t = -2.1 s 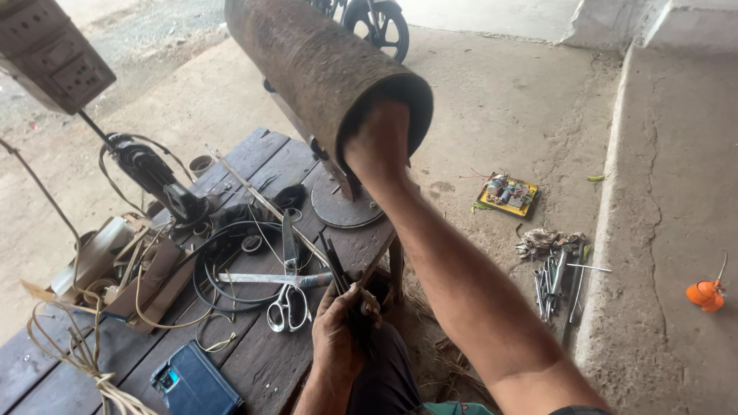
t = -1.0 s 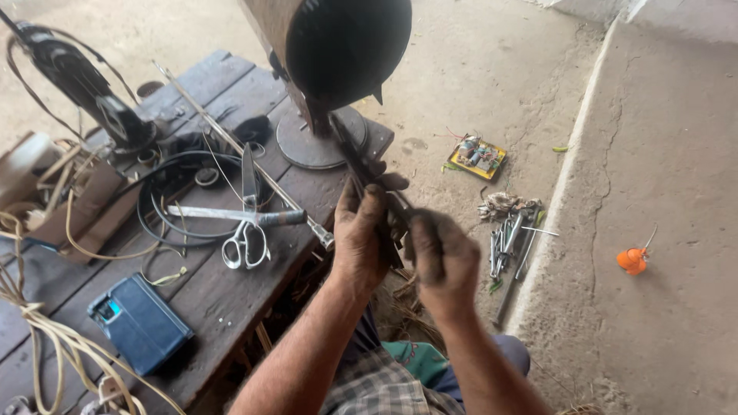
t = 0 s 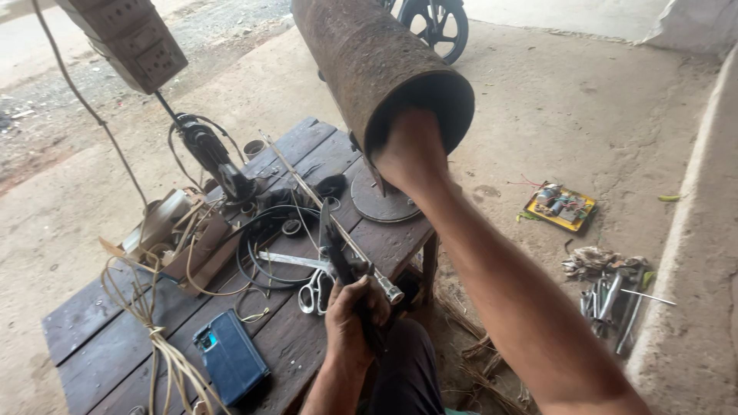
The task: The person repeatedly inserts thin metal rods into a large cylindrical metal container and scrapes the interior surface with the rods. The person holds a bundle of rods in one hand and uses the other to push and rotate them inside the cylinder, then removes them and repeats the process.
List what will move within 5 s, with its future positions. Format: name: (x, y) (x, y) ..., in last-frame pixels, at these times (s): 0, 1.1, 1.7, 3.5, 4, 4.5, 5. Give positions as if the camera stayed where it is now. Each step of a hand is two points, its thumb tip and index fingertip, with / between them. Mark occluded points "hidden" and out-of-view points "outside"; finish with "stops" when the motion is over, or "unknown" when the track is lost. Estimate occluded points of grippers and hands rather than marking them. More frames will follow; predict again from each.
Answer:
bundle of thin dark metal rods: (355, 294) (341, 282) (365, 277) (410, 281) (446, 251) (419, 272) (380, 286)
left hand: (362, 276)/(362, 271) (346, 259)/(349, 263) (374, 258)/(369, 250) (414, 259)/(417, 254) (445, 228)/(464, 227) (420, 246)/(423, 248) (383, 264)/(383, 265)
right hand: (380, 136)/(391, 136) (353, 109)/(363, 131) (406, 305)/(416, 303) unknown

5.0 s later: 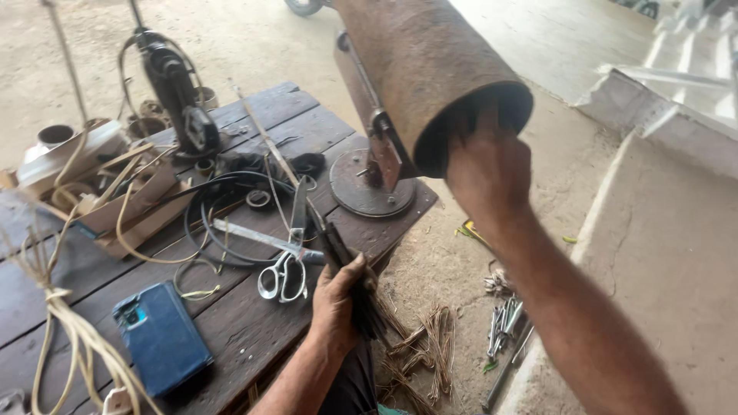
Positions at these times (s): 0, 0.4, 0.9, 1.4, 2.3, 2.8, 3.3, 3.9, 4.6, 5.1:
bundle of thin dark metal rods: (351, 280) (360, 286) (377, 284) (359, 278) (353, 295) (373, 286) (364, 296) (328, 279) (310, 290) (306, 290)
single thin metal rod: hidden hidden (520, 217) hidden hidden (411, 303) hidden hidden hidden hidden
left hand: (360, 259)/(357, 259) (372, 266)/(369, 265) (389, 262)/(389, 262) (369, 256)/(367, 254) (363, 273)/(359, 269) (371, 265)/(380, 260) (380, 279)/(371, 270) (335, 254)/(334, 260) (319, 265)/(319, 268) (318, 267)/(317, 268)
right hand: (455, 147)/(467, 135) (471, 107)/(483, 90) (528, 252)/(538, 248) (405, 291)/(417, 281) (440, 145)/(449, 143) (437, 334)/(437, 338) (449, 302)/(412, 289) (402, 205)/(408, 194) (373, 113)/(375, 107) (467, 148)/(491, 143)

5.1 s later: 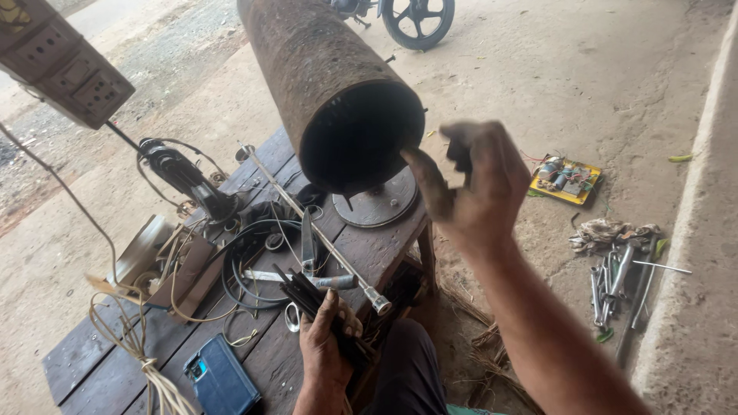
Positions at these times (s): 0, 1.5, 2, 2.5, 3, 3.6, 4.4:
bundle of thin dark metal rods: (326, 317) (354, 319) (367, 332) (372, 329) (376, 330) (373, 333) (367, 297)
left hand: (330, 293)/(334, 293) (361, 297)/(361, 294) (370, 303)/(370, 301) (378, 302)/(376, 305) (382, 305)/(382, 304) (380, 306)/(379, 306) (358, 281)/(371, 266)
right hand: (397, 147)/(425, 130) (404, 125)/(424, 121) (422, 120)/(429, 112) (415, 123)/(423, 115) (413, 126)/(421, 114) (412, 131)/(420, 117) (411, 332)/(419, 327)

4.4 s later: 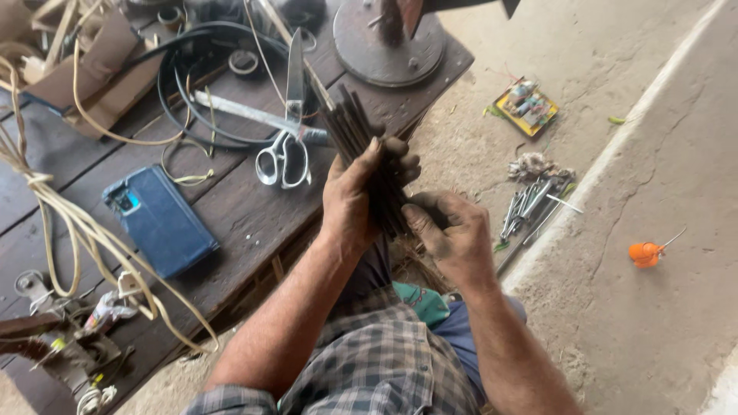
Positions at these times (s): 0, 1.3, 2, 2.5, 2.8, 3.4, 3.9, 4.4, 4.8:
bundle of thin dark metal rods: (368, 164) (355, 180) (359, 186) (358, 186) (350, 186) (356, 191) (349, 200) (352, 203) (357, 204)
single thin metal rod: hidden (512, 19) outside outside outside outside outside outside outside
left hand: (366, 142)/(377, 130) (357, 150)/(365, 152) (361, 154)/(366, 161) (360, 155)/(364, 161) (353, 156)/(359, 158) (359, 160)/(362, 168) (356, 170)/(361, 173) stops
right hand: (409, 210)/(412, 207) (516, 18)/(522, 25) outside outside outside outside outside/(518, 10) outside outside

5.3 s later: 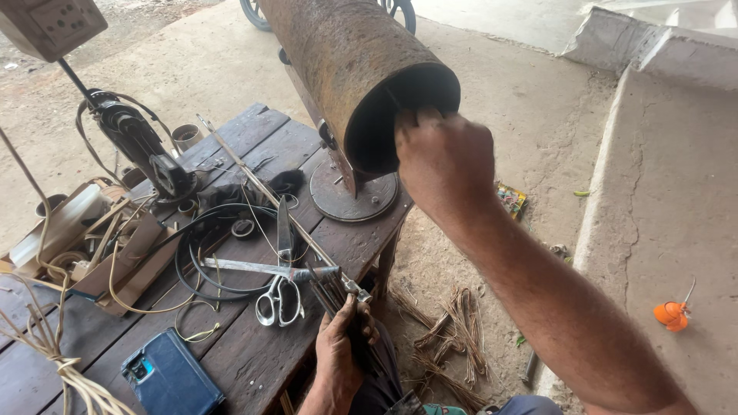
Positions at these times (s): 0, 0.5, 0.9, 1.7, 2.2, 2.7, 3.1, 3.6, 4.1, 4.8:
bundle of thin dark metal rods: (352, 326) (342, 330) (346, 331) (355, 332) (351, 335) (350, 336) (348, 336) (363, 339) (362, 341) (346, 297)
single thin metal rod: (397, 104) hidden hidden hidden hidden hidden hidden hidden (445, 138) (394, 298)
left hand: (349, 297)/(352, 301) (340, 301)/(346, 302) (343, 300)/(350, 304) (352, 303)/(358, 304) (347, 305)/(353, 305) (346, 305)/(353, 308) (347, 309)/(353, 309) (362, 314)/(366, 311) (361, 316)/(364, 315) (331, 274)/(350, 261)
right hand: (413, 129)/(414, 135) (424, 149)/(423, 148) (416, 147)/(420, 150) (381, 108)/(381, 105) (378, 106)/(375, 103) (379, 106)/(379, 108) (377, 108)/(380, 113) (419, 134)/(423, 142) (449, 150)/(451, 148) (413, 313)/(410, 303)

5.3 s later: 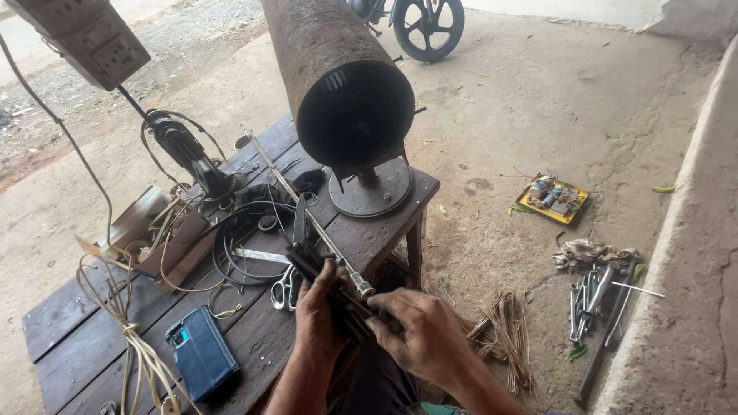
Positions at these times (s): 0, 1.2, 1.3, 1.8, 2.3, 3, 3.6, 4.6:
bundle of thin dark metal rods: (331, 294) (313, 290) (315, 290) (306, 303) (311, 305) (309, 310) (308, 297) (311, 280)
single thin metal rod: (363, 307) (417, 216) (410, 191) (373, 141) hidden hidden (409, 185) hidden
left hand: (329, 263)/(334, 265) (299, 263)/(316, 256) (303, 265)/(317, 258) (304, 276)/(308, 276) (310, 281)/(313, 286) (304, 285)/(309, 287) (311, 273)/(317, 276) (316, 254)/(317, 257)
right hand: (373, 320)/(374, 301) (424, 234)/(432, 236) (411, 200)/(422, 202) (385, 158)/(393, 164) (371, 141)/(369, 143) (370, 112)/(376, 116) (422, 212)/(432, 218) (394, 57)/(400, 51)

